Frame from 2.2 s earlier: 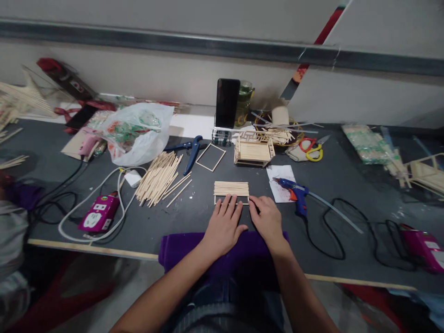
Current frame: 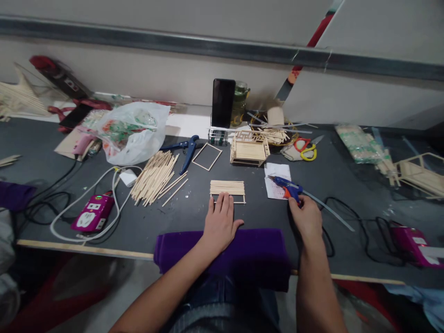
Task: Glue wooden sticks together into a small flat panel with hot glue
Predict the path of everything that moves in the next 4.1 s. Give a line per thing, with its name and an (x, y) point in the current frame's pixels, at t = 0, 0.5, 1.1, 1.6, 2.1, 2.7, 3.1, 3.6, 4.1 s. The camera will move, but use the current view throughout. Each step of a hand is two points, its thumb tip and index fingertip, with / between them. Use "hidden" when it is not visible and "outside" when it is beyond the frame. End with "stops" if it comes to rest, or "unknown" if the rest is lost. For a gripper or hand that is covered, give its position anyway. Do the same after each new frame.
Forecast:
blue hot glue gun: (291, 189) (298, 184) (276, 199) (274, 204) stops
right hand: (291, 197)/(293, 198) (295, 197)/(298, 194) (269, 207)/(270, 202) (272, 213)/(272, 209) stops

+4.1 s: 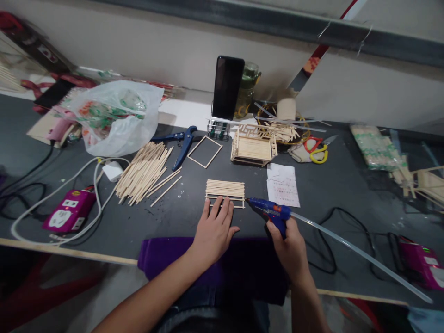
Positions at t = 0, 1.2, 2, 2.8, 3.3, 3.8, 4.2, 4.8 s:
blue hot glue gun: (275, 212) (283, 209) (253, 199) (230, 196) stops
right hand: (271, 222)/(273, 216) (277, 220)/(278, 211) (248, 211)/(251, 202) (233, 207)/(234, 195) stops

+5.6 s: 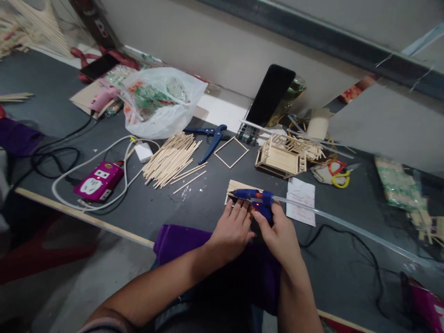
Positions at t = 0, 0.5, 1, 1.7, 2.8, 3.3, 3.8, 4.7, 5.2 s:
blue hot glue gun: (259, 199) (305, 200) (308, 201) (304, 204) (303, 202) (303, 202) (301, 202) stops
thin wooden stick: (189, 182) (189, 182) (189, 182) (194, 181) (249, 202) stops
left hand: (256, 234)/(253, 208) (255, 231)/(253, 207) (254, 228)/(255, 206) (190, 180)/(188, 184) (249, 206)/(247, 206) (253, 215)/(253, 209) (256, 226)/(256, 211) stops
right hand: (256, 211)/(258, 202) (292, 208)/(295, 203) (296, 207)/(296, 205) (291, 210)/(293, 207) (290, 209)/(292, 206) (289, 209)/(291, 207) (287, 209)/(290, 206) stops

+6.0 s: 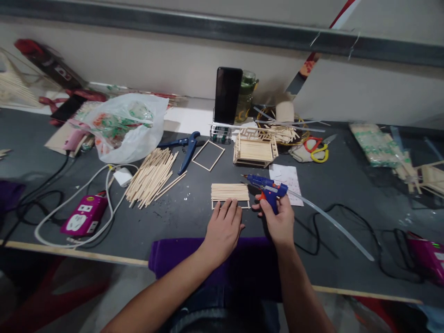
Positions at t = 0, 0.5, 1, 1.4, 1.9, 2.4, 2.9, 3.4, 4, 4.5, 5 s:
blue hot glue gun: (271, 189) (285, 201) (283, 212) (281, 211) (281, 211) (280, 210) (280, 209) (280, 210) (280, 210) (284, 210) (243, 196)
right hand: (261, 198)/(266, 192) (277, 210)/(282, 200) (277, 222)/(280, 213) (276, 220)/(278, 211) (276, 221)/(278, 212) (274, 221)/(277, 212) (274, 221)/(278, 210) (274, 220)/(278, 209) (275, 220)/(279, 210) (279, 221)/(281, 209) (243, 208)/(244, 198)

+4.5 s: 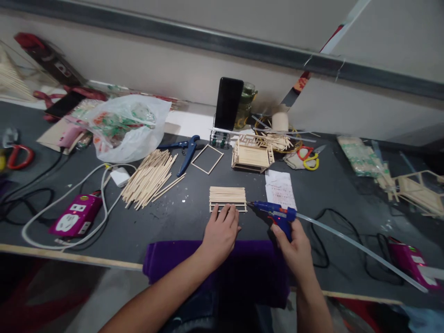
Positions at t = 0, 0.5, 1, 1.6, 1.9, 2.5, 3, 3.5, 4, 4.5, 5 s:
blue hot glue gun: (280, 214) (241, 199) (232, 201) (233, 201) (233, 202) (233, 202) (234, 202) (246, 197) (281, 198) (292, 200) (278, 193)
right hand: (275, 224)/(277, 213) (241, 211)/(243, 201) (235, 210)/(236, 203) (236, 211)/(237, 203) (236, 212)/(237, 205) (236, 212)/(238, 204) (237, 213)/(237, 205) (244, 209)/(246, 200) (274, 208)/(277, 207) (285, 207)/(287, 209) (270, 202)/(273, 195)

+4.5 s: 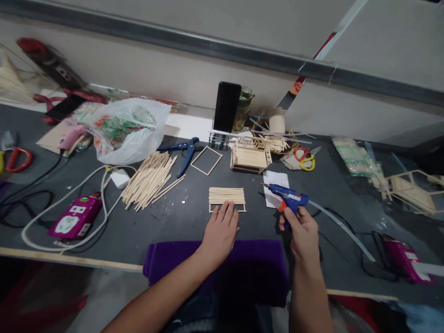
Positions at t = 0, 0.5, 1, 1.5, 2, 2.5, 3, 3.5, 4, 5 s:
blue hot glue gun: (290, 199) (276, 193) (270, 194) stops
thin wooden stick: (168, 190) (168, 190) (169, 191) (169, 196) (230, 207) stops
left hand: (237, 225)/(237, 211) (238, 226)/(237, 211) (167, 191)/(165, 194) (168, 196)/(166, 199) (228, 211)/(226, 214) (227, 208)/(226, 210) (240, 228)/(235, 212) (221, 203)/(221, 206) (225, 203)/(223, 206) (238, 231)/(236, 212)
right hand: (283, 206)/(286, 208) (268, 201)/(271, 195) (263, 201)/(264, 196) stops

